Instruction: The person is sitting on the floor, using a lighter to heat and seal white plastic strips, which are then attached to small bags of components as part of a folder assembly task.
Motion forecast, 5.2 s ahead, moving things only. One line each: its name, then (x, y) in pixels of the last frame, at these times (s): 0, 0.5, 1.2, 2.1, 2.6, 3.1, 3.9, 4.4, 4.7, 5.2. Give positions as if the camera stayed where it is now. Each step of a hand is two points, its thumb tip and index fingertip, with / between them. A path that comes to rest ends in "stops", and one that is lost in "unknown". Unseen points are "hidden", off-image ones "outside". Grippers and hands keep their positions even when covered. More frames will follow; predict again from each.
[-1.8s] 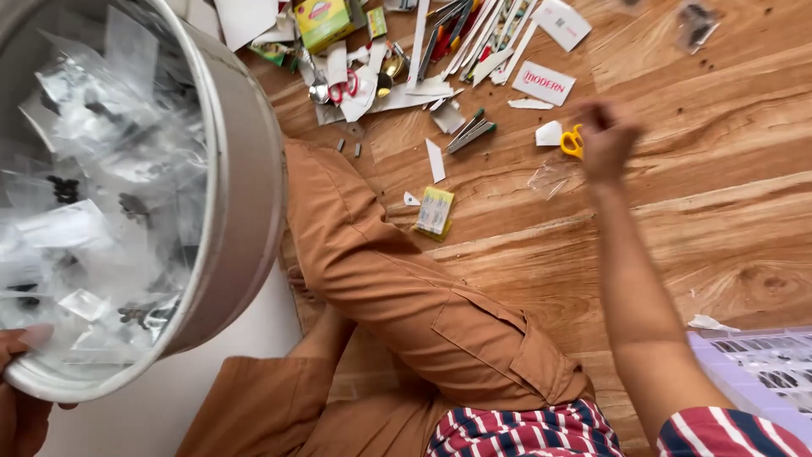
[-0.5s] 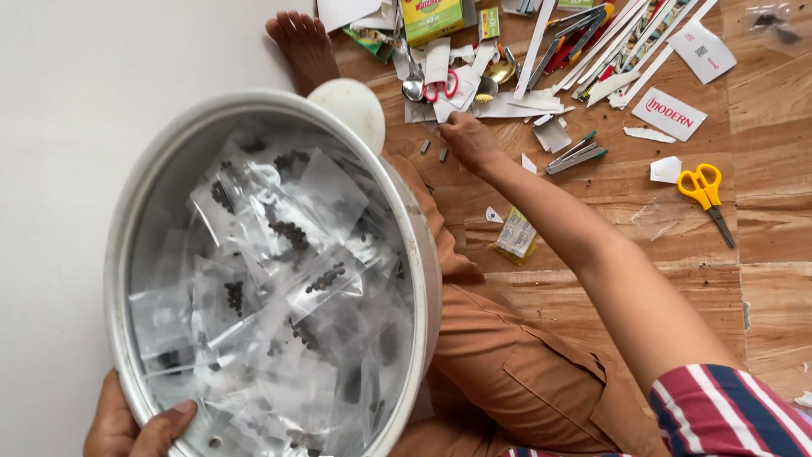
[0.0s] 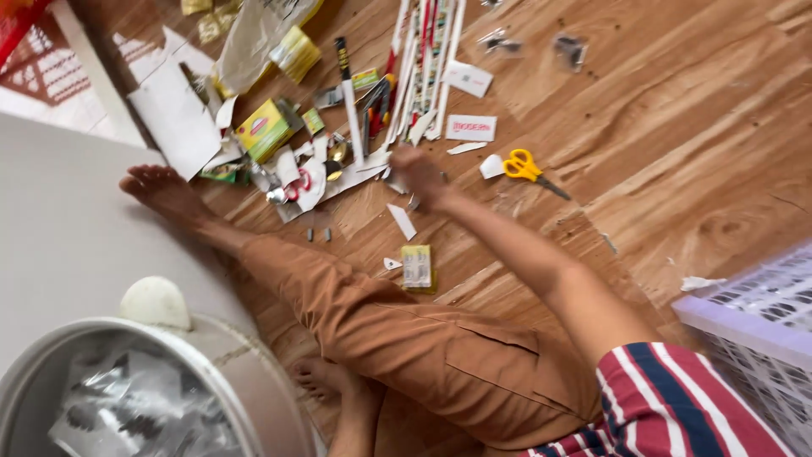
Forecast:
round metal pot of small bags: (146, 406) (205, 401) (407, 329) (418, 373) stops
green and metal stapler: (436, 208) (436, 208) (436, 208) (436, 208) (464, 186) (331, 239) (279, 353) (341, 373) (359, 385) (345, 416)
long white strip: hidden hidden hidden hidden hidden hidden hidden (481, 54) (453, 78) (342, 305)
left hand: (322, 348)/(308, 365) (224, 288)/(218, 278) (366, 410)/(344, 373) (271, 383)/(277, 406) (346, 267)/(337, 285) (376, 241)/(363, 243) (316, 340)/(307, 341) (346, 393)/(340, 361) (368, 404)/(361, 370) (402, 375)/(396, 376)
right hand: (399, 166)/(397, 172) (543, 103)/(546, 105) (482, 237)/(466, 223) (549, 139)/(556, 145) (488, 192)/(484, 173) (407, 147)/(392, 124) (475, 88)/(483, 89) (486, 92)/(488, 89) (443, 88)/(445, 96) (354, 346)/(350, 356)

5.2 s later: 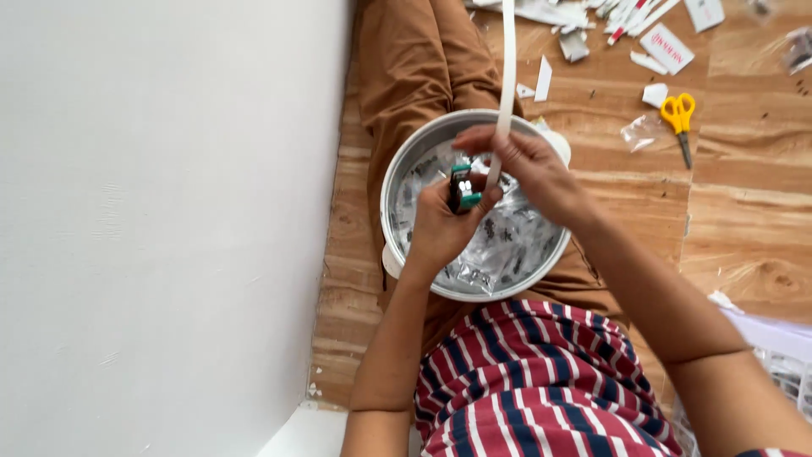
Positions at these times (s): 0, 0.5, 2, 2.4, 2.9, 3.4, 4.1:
green and metal stapler: (463, 188) (425, 205) (471, 207) (470, 203) (459, 207) (445, 207) (421, 255)
long white strip: (507, 83) (473, 129) (460, 116) (459, 120) (440, 118) (458, 132) (432, 133)
left hand: (507, 193)/(494, 190) (468, 192)/(459, 182) (497, 201)/(485, 194) (488, 190)/(478, 186) (483, 189)/(473, 188) (477, 196)/(454, 176) (477, 232)/(469, 199)
right hand: (490, 133)/(458, 140) (506, 166)/(498, 140) (500, 204)/(504, 194) (496, 197)/(497, 188) (490, 200)/(489, 196) (493, 188)/(494, 187) (485, 204)/(485, 202)

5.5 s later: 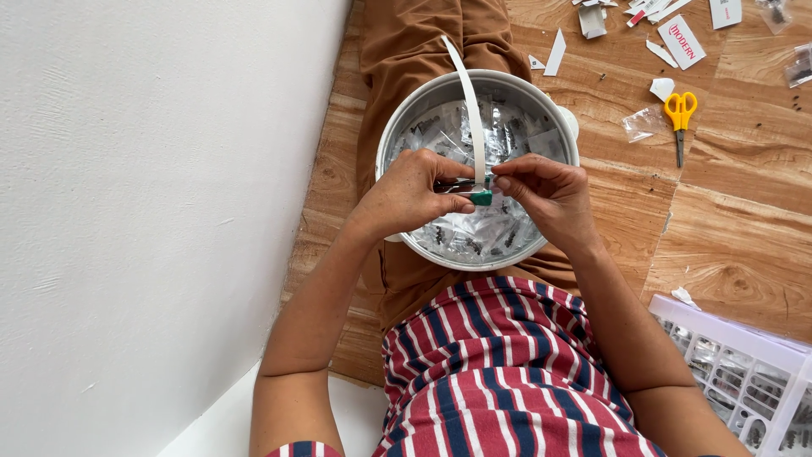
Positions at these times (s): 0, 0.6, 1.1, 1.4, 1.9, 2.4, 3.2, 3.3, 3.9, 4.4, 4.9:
green and metal stapler: (469, 189) (470, 191) (472, 197) (471, 200) (446, 152) (404, 157) (440, 159) (425, 150) (452, 155) (455, 153) (458, 159)
long white strip: (472, 108) (477, 105) (489, 122) (489, 121) (493, 74) (411, 63) (476, 65) (442, 46) (452, 85) (453, 89) (434, 84)
small clear bag of dark bits: (490, 185) (491, 186) (485, 191) (482, 195) (476, 200) (439, 189) (466, 181) (453, 177) hidden hidden hidden
small clear bag of dark bits: hidden hidden hidden hidden hidden hidden (505, 158) (519, 158) (480, 184) (480, 188) (490, 179)
left hand: (474, 213)/(480, 180) (472, 214)/(480, 178) (473, 218)/(473, 196) (469, 218)/(468, 199) (476, 200)/(463, 163) (447, 167)/(436, 168) (476, 162)/(468, 158) (455, 146)/(451, 150) (480, 165)/(465, 178) (483, 165)/(461, 180) (493, 167)/(473, 185)
right hand: (497, 180)/(496, 170) (499, 184)/(498, 174) (485, 211)/(489, 192) (485, 210)/(486, 185) (481, 171)/(485, 173) (500, 214)/(502, 210) (513, 156)/(515, 148) (533, 152)/(527, 149) (478, 206)/(481, 164) (475, 214)/(479, 190) (475, 190)/(475, 182)

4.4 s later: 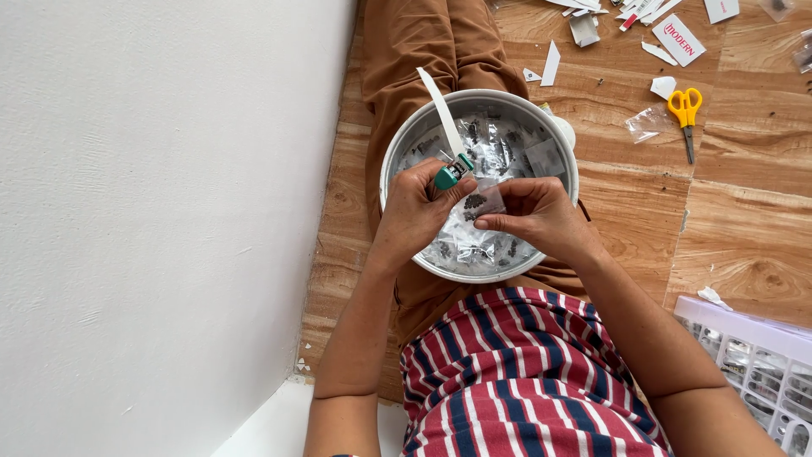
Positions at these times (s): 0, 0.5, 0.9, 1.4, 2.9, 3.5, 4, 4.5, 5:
green and metal stapler: (452, 173) (455, 178) (450, 173) (451, 169) (465, 202) (464, 201) (426, 175) (466, 176) (535, 170)
long white strip: (444, 114) (428, 111) (429, 114) (432, 114) (461, 113) (454, 103) (454, 113) (465, 117) (465, 117)
small clear bag of dark bits: (482, 202) (492, 193) (489, 191) (486, 191) (499, 193) (496, 197) hidden hidden hidden
left hand: (480, 182)/(461, 198) (490, 183)/(472, 201) (483, 177)/(462, 198) (481, 175)/(460, 195) (476, 213)/(476, 178) (474, 213)/(474, 190) (434, 175)/(434, 183) (453, 189)/(446, 186) (546, 226)/(523, 234)
right hand: (480, 228)/(482, 204) (478, 205)/(478, 197) (483, 199)/(483, 196) (480, 201)/(481, 197) (489, 205)/(490, 201) (474, 222)/(479, 184) (498, 200)/(499, 182) (530, 132)/(510, 119) (562, 126)/(536, 87)

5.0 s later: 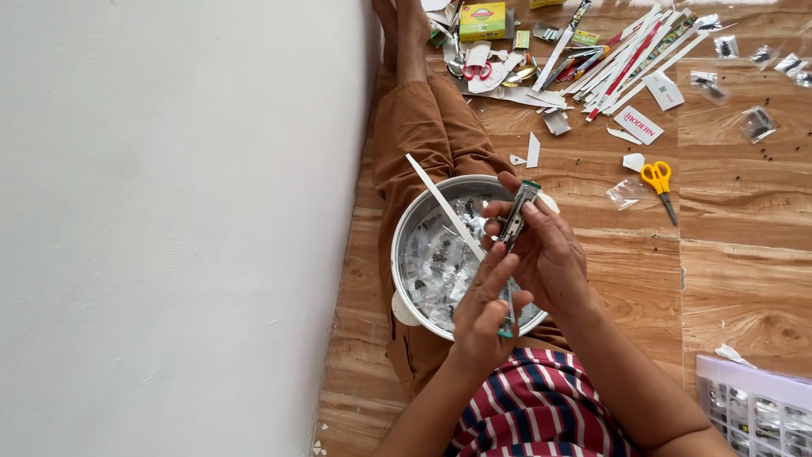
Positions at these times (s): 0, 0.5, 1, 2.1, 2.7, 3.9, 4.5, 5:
green and metal stapler: (513, 241) (526, 242) (506, 244) (451, 270) (449, 267) (432, 259) (434, 260) (443, 264)
long white strip: (448, 211) (448, 211) (448, 211) (452, 213) (460, 210) (435, 198) (438, 196) (469, 201)
small clear bag of dark bits: hidden hidden hidden (491, 282) (480, 274) (463, 278) hidden hidden
left hand: (526, 287)/(507, 296) (550, 295)/(532, 298) (505, 282)/(489, 235) (473, 279)/(467, 265) (483, 267)/(477, 264) (466, 252)/(457, 256) (474, 254)/(461, 255) (464, 283)/(451, 244)
right hand: (530, 205)/(506, 174) (527, 212)/(509, 180) (524, 257)/(511, 188) (503, 288)/(501, 266) (487, 257)/(484, 258) (476, 279)/(476, 268) (477, 276)/(476, 269) (496, 271)/(496, 260)

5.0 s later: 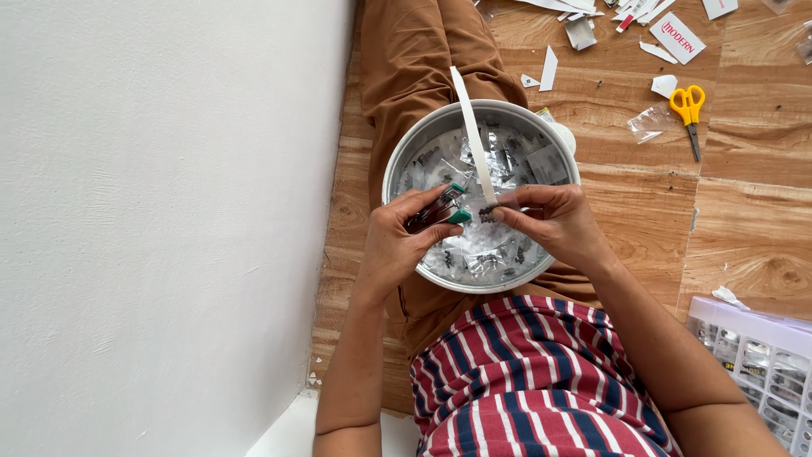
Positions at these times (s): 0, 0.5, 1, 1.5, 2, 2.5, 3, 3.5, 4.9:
green and metal stapler: (439, 209) (459, 216) (465, 207) (441, 184) (416, 188) (420, 219) (409, 216) (434, 204) (431, 199)
long white strip: (473, 135) (454, 114) (459, 107) (421, 140) (424, 131) (457, 130) (446, 104) (445, 89) (425, 127)
small clear bag of dark bits: hidden hidden hidden hidden (453, 220) (452, 231) (452, 243) hidden hidden
small clear bag of dark bits: (491, 209) (491, 208) (495, 203) (469, 191) (455, 209) hidden hidden hidden hidden
small clear bag of dark bits: hidden hidden hidden hidden hidden hidden (517, 192) (486, 192) (472, 203)
left hand: (462, 233)/(449, 187) (479, 234)/(473, 197) (481, 220)/(475, 190) (470, 196)/(456, 184) (463, 194)/(449, 187) (456, 223)/(447, 218) (459, 227)/(450, 222) (475, 200)/(463, 198) (461, 192)/(452, 208)
right hand: (499, 219)/(499, 206) (493, 223)/(488, 213) (489, 215)/(485, 191) (472, 207)/(478, 161) (472, 205)/(470, 202) (485, 187)/(484, 175) (502, 190)/(510, 191) (486, 194)/(483, 185) (470, 217)/(469, 203)

